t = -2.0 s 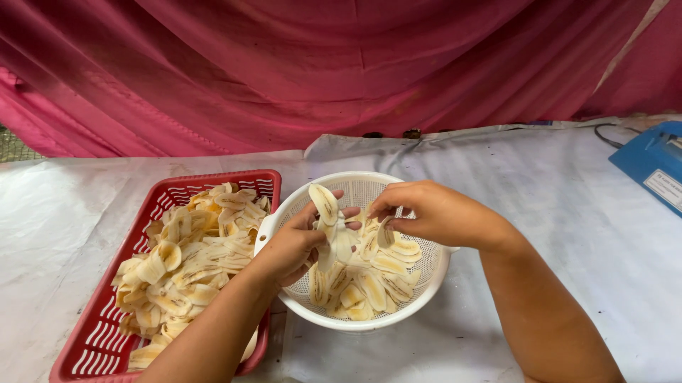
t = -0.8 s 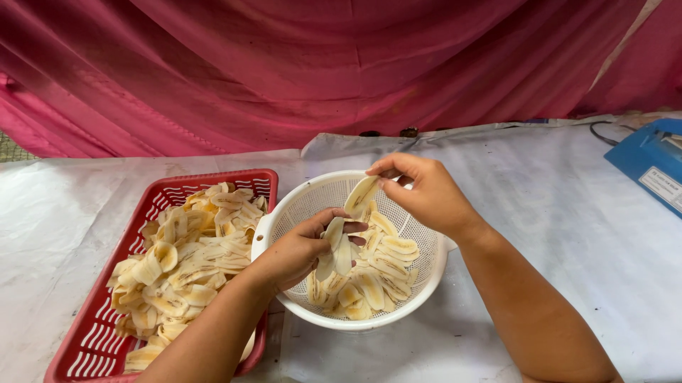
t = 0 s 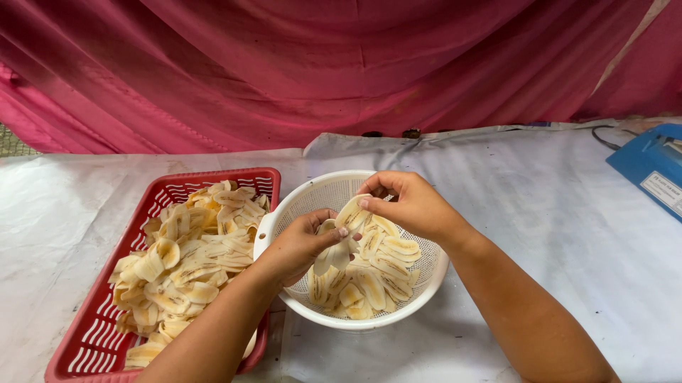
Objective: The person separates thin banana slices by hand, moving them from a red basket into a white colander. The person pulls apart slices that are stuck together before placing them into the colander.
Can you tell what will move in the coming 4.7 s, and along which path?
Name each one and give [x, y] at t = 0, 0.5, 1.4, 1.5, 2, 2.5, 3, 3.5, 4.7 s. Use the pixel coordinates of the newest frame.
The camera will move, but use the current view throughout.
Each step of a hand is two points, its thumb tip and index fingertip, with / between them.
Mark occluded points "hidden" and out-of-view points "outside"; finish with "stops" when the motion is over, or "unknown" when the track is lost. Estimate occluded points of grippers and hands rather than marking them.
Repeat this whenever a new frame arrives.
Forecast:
small bunch of banana slices: [331, 249] [331, 248] [327, 250] [329, 248] [324, 237] [312, 227] [319, 223] [333, 230] [330, 217]
left hand: [345, 229]/[352, 224] [343, 230]/[347, 226] [341, 226]/[347, 223] [338, 226]/[347, 223] [324, 210]/[338, 212] [296, 207]/[299, 188] [308, 210]/[324, 192] [319, 230]/[324, 189] [316, 218]/[317, 178]
right hand: [362, 204]/[359, 200] [369, 199]/[368, 198] [364, 218]/[350, 207] [359, 226]/[337, 214] [364, 222]/[345, 207] [383, 200]/[373, 195] [331, 254]/[321, 237] [353, 213]/[345, 201] [347, 209]/[342, 209]

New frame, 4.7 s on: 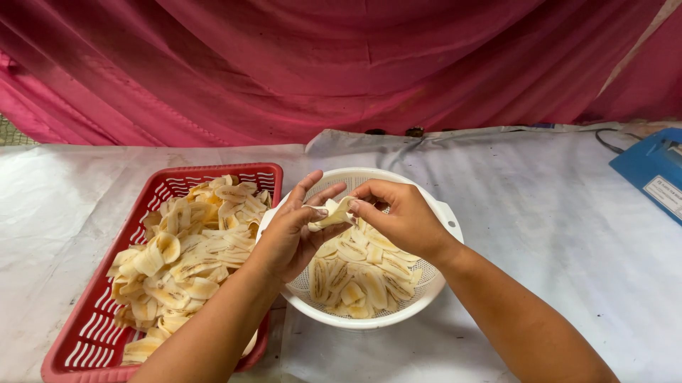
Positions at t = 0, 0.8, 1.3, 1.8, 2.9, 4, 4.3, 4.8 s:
small bunch of banana slices: [334, 214] [343, 222] [336, 218] [339, 221] [318, 207] [336, 227] [327, 215] [324, 218]
small banana slice: hidden [341, 205] [378, 185] [371, 219] hidden hidden hidden hidden
thin banana slice: hidden hidden [343, 209] [349, 211] [367, 201] hidden hidden hidden
left hand: [319, 214]/[321, 174] [340, 220]/[356, 206] [328, 208]/[344, 203] [333, 210]/[347, 208] [308, 194]/[317, 190] [346, 221]/[343, 220] [316, 208]/[327, 183] [322, 233]/[330, 173]
right hand: [351, 206]/[345, 206] [350, 206]/[345, 207] [384, 178]/[379, 170] [374, 209]/[355, 197] [373, 192]/[369, 181] [358, 218]/[346, 200] [378, 211]/[368, 201] [335, 235]/[330, 223]

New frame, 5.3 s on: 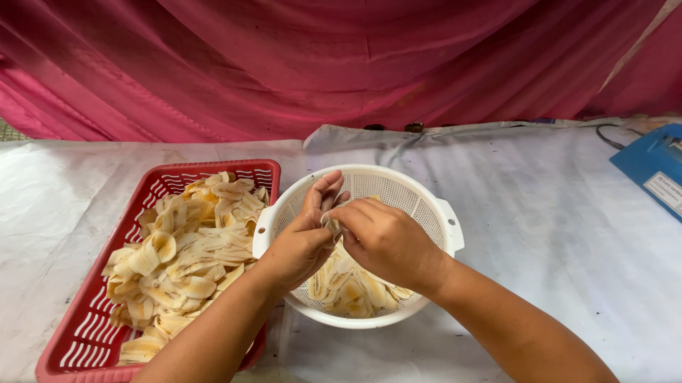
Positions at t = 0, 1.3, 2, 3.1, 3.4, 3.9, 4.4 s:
small bunch of banana slices: [331, 224] [322, 200] [344, 195] [345, 206] [327, 187] [337, 207] hidden
left hand: [333, 238]/[339, 172] [313, 225]/[312, 157] [338, 214]/[342, 183] [338, 210]/[341, 207] [309, 186]/[318, 189] [327, 201]/[331, 200] [348, 219]/[343, 210]
right hand: [344, 231]/[333, 215] [393, 181]/[391, 175] [347, 212]/[352, 200] [358, 212]/[358, 206] [398, 182]/[396, 176] [376, 206]/[368, 194] [368, 210]/[363, 209]

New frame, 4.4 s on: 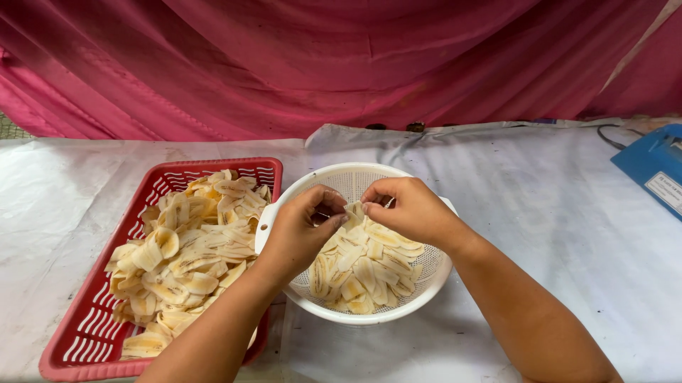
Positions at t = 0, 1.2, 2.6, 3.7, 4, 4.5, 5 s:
clump of stuck banana slices: hidden hidden [219, 165] [319, 185] [334, 199] [338, 195] [348, 209]
left hand: [347, 218]/[343, 209] [256, 179]/[258, 156] [206, 158]/[212, 155] [286, 171]/[306, 169] [313, 181]/[329, 182] [315, 174]/[346, 181] [354, 220]/[356, 199]
right hand: [368, 210]/[363, 209] [383, 184]/[381, 178] [371, 198]/[365, 192] [371, 199]/[359, 185] [368, 203]/[353, 188] [362, 196]/[352, 186] [359, 204]/[350, 191]

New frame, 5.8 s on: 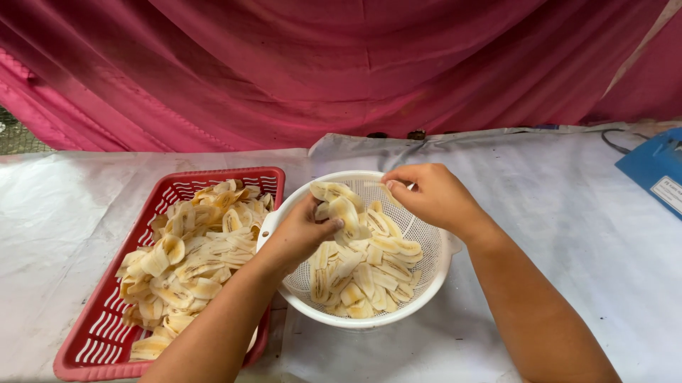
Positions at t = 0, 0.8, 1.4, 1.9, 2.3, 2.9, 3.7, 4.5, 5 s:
clump of stuck banana slices: [339, 207] [353, 236] [334, 215] [343, 229] [342, 227] [335, 228] [334, 227] [331, 208] [341, 213]
thin banana slice: hidden hidden hidden hidden [347, 221] [362, 202] hidden hidden hidden
left hand: [342, 220]/[342, 195] [356, 238]/[360, 224] [334, 217]/[337, 197] [344, 231]/[349, 209] [345, 234]/[352, 211] [339, 232]/[347, 210] [336, 233]/[338, 188] [319, 210]/[316, 173] [339, 216]/[332, 180]
right hand: [388, 186]/[380, 180] [364, 197]/[358, 194] [385, 195]/[387, 192] [352, 202]/[348, 197] [350, 204]/[344, 199] [377, 187]/[370, 181] [355, 209]/[345, 199] [330, 236]/[327, 209] [343, 229]/[332, 196]

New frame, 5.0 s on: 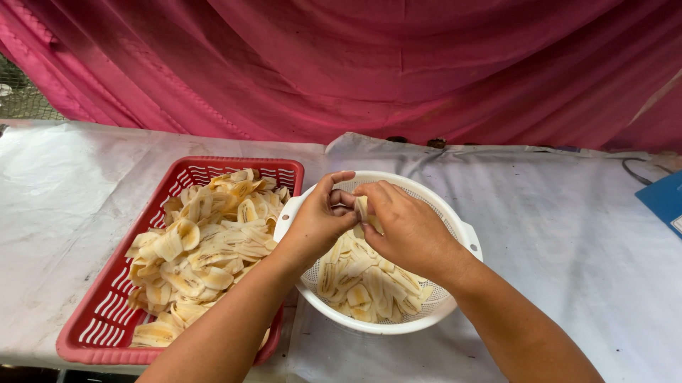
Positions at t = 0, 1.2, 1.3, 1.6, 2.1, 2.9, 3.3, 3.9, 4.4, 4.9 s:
clump of stuck banana slices: [363, 211] [351, 193] [354, 196] [354, 194] [337, 181] [322, 204] hidden hidden hidden hidden
large clump of banana slices: hidden hidden hidden hidden hidden hidden hidden [191, 213] [182, 215] [158, 160]
small banana slice: hidden hidden hidden hidden [340, 173] [386, 179] [377, 197] hidden hidden hidden
left hand: [360, 214]/[355, 177] [344, 195]/[346, 183] [346, 198]/[348, 187] [343, 190]/[345, 187] [327, 179]/[329, 175] [328, 217]/[323, 208] [331, 262]/[325, 241] [202, 210]/[190, 186] [197, 210]/[192, 199] [133, 145]/[141, 137]
right hand: [366, 227]/[358, 193] [388, 206]/[385, 190] [386, 206]/[380, 191] [388, 204]/[380, 192] [392, 210]/[393, 204] [395, 177]/[393, 171] [385, 196]/[380, 190] [375, 202]/[367, 190] stops

